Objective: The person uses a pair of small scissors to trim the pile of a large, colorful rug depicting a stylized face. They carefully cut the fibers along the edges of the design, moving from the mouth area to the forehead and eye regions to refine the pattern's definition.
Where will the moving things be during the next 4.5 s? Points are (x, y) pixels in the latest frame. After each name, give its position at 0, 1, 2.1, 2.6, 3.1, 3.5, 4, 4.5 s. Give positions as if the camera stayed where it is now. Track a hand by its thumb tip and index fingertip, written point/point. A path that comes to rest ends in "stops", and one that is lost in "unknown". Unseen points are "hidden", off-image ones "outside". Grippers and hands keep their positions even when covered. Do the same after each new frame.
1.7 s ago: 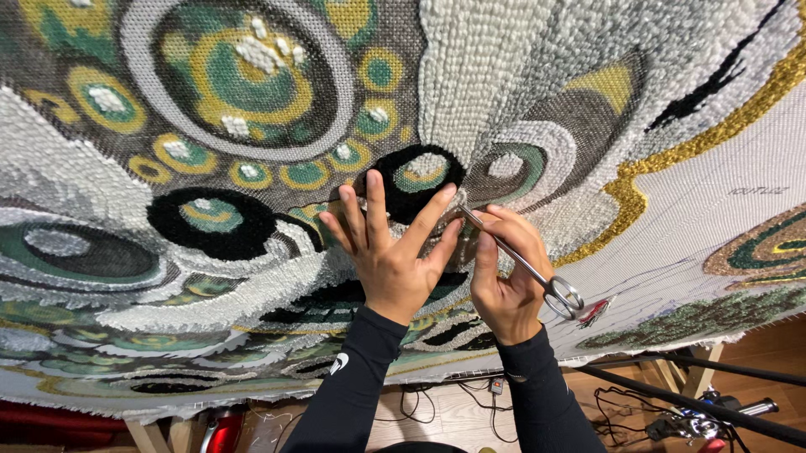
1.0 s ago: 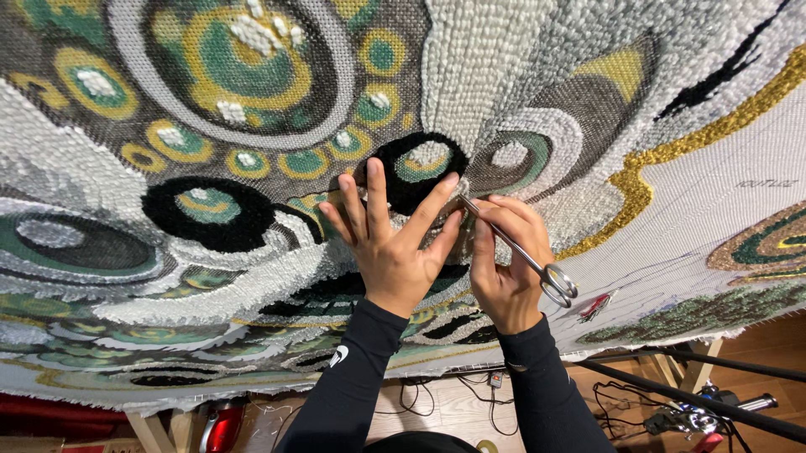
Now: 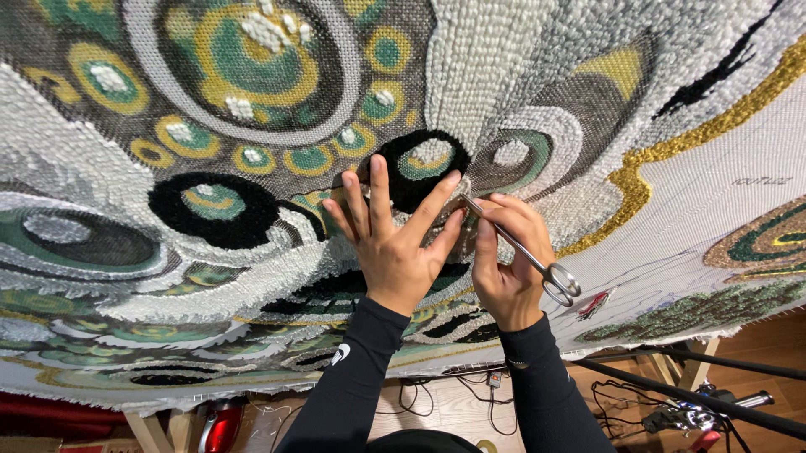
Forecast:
small silver scissors: (521, 249) (525, 256) (523, 253) (530, 257) (534, 259) (522, 249) (546, 255) (584, 248)
left hand: (458, 210)/(453, 180) (458, 210)/(453, 179) (459, 212)/(453, 179) (461, 212)/(454, 180) (461, 211)/(454, 179) (459, 209)/(453, 178) (459, 216)/(451, 184) (464, 243)/(455, 208)
right hand: (485, 218)/(488, 210) (488, 222)/(490, 216) (486, 224)/(490, 216) (494, 224)/(496, 217) (496, 224)/(497, 219) (486, 219)/(489, 209) (507, 230)/(511, 218) (546, 227)/(549, 218)

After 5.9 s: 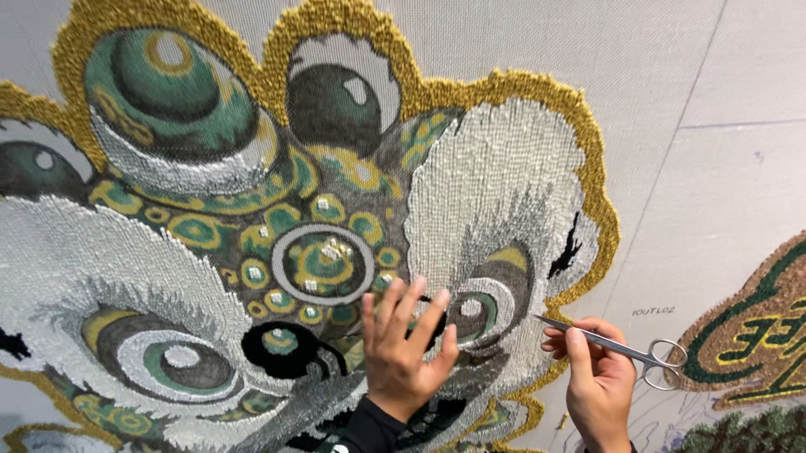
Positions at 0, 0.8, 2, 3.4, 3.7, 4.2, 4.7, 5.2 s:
small silver scissors: (609, 344) (617, 265) (655, 300) (494, 311) (492, 310) (494, 313) (492, 311) (487, 305)
left hand: (450, 329)/(443, 295) (474, 256)/(448, 175) (455, 269)/(448, 213) (435, 277)/(407, 209) (435, 276)/(407, 208) (437, 273)/(408, 210) (430, 266)/(408, 211) (432, 266)/(409, 213)
right hand: (575, 334)/(576, 323) (571, 254)/(572, 239) (620, 289)/(623, 276) (456, 282)/(457, 275) (456, 282)/(455, 275) (456, 283)/(457, 276) (455, 282)/(457, 275) (451, 276)/(451, 269)

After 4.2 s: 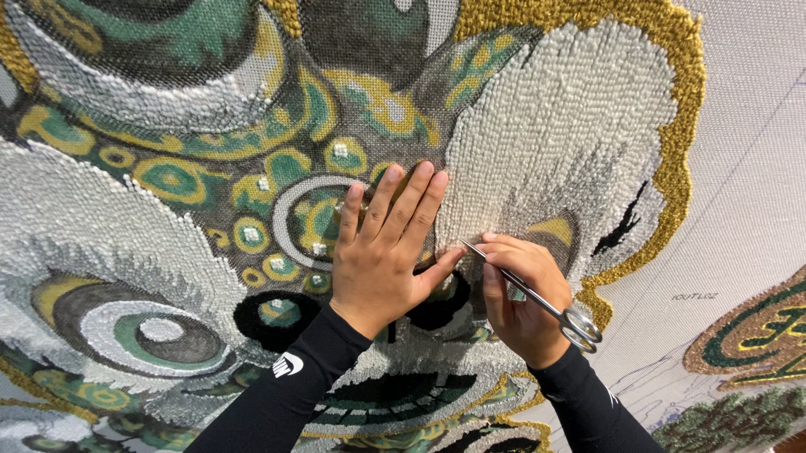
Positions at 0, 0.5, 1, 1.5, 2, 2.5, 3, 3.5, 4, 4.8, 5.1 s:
small silver scissors: (531, 294) (528, 291) (523, 285) (528, 282) (529, 284) (529, 281) (527, 280) (524, 280) (525, 284) (515, 287) (522, 292)
left hand: (463, 249)/(441, 176) (456, 241)/(441, 178) (457, 240)/(441, 180) (454, 242)/(454, 184) (458, 242)/(464, 187) (459, 239)/(463, 185) (458, 241)/(464, 187) (459, 241)/(463, 186) (458, 241)/(463, 188) (465, 261)/(465, 191) (457, 252)/(468, 198)
right hand: (488, 260)/(492, 253) (486, 259)/(491, 251) (482, 252)/(486, 245) (483, 252)/(488, 245) (483, 256)/(487, 247) (485, 251)/(488, 243) (484, 251)/(486, 242) (483, 252)/(484, 242) (482, 254)/(485, 245) (473, 256)/(475, 250) (478, 263)/(479, 255)

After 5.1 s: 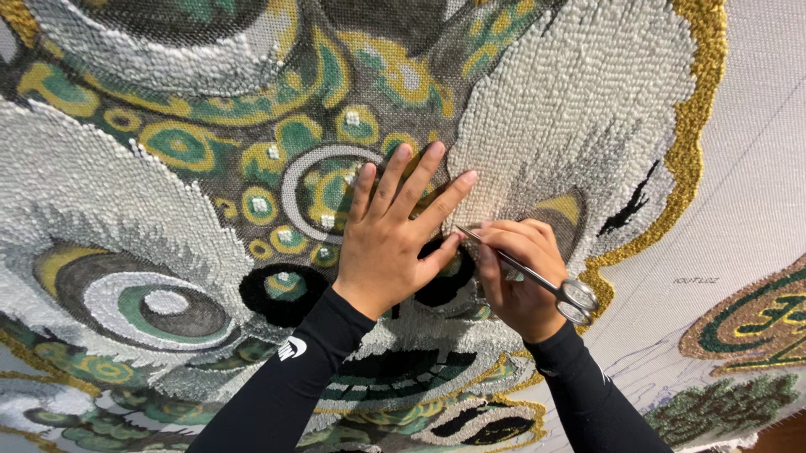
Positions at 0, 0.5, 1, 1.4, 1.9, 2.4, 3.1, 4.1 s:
small silver scissors: (525, 272) (519, 269) (523, 270) (512, 259) (524, 267) (527, 267) (520, 257) (530, 257)
left hand: (460, 233)/(473, 178) (458, 233)/(471, 178) (460, 233)/(473, 178) (456, 230)/(470, 175) (456, 232)/(469, 177) (455, 234)/(460, 170) (454, 231)/(456, 166) (452, 243)/(448, 167)
right hand: (482, 244)/(484, 235) (476, 239)/(478, 234) (482, 240)/(483, 232) (473, 233)/(475, 226) (480, 237)/(484, 229) (483, 237)/(487, 231) (478, 229)/(481, 222) (486, 225)/(491, 216)

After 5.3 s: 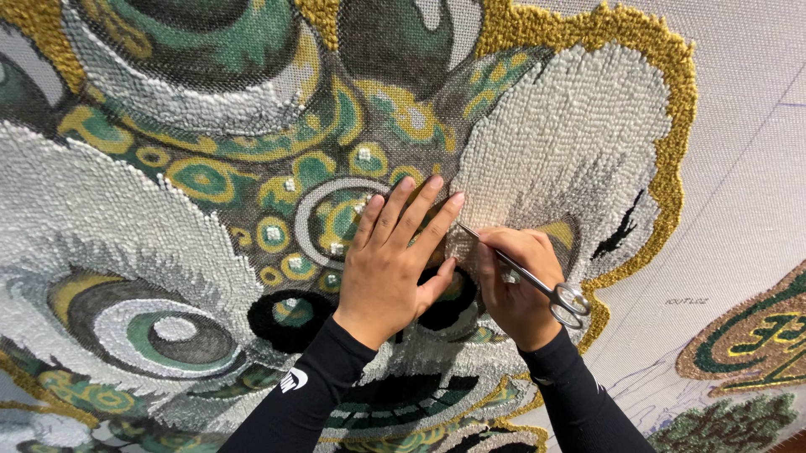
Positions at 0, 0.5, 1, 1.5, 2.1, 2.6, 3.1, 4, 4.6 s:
small silver scissors: (523, 272) (522, 271) (520, 269) (528, 270) (523, 264) (543, 272) (542, 273) (539, 271) (525, 262)
right hand: (481, 243)/(485, 235) (483, 244)/(485, 237) (478, 240)/(482, 232) (485, 240)/(490, 232) (482, 237)/(485, 230) (502, 239)/(504, 230) (500, 243)/(503, 230) (498, 241)/(500, 229) (484, 236)/(488, 226)

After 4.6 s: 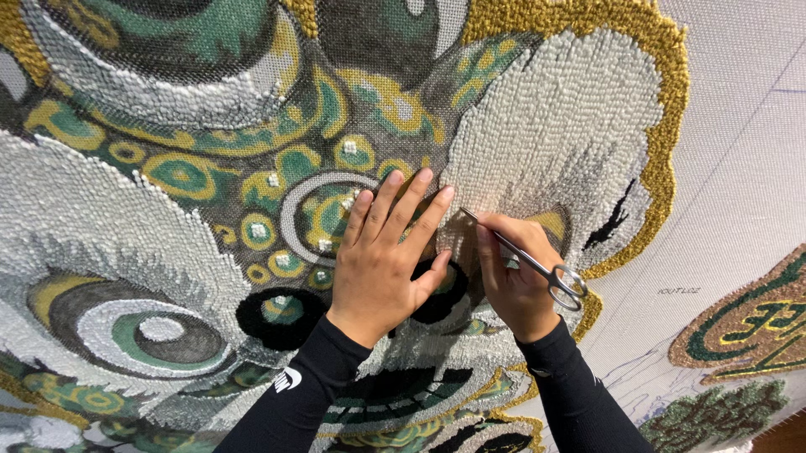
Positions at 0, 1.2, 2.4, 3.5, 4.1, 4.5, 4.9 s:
small silver scissors: (523, 255) (530, 259) (549, 251) (611, 204) (605, 146) (595, 145) (602, 147)
left hand: (448, 252)/(450, 193) (449, 247)/(452, 188) (446, 243)/(449, 185) (482, 229)/(480, 157) (499, 193)/(498, 110) (498, 192)/(500, 108) (493, 187)/(500, 102)
right hand: (481, 229)/(485, 219) (488, 235)/(492, 225) (506, 225)/(508, 213) (577, 194)/(577, 174) (553, 129)/(557, 106) (547, 127)/(548, 104) (554, 124)/(559, 104)

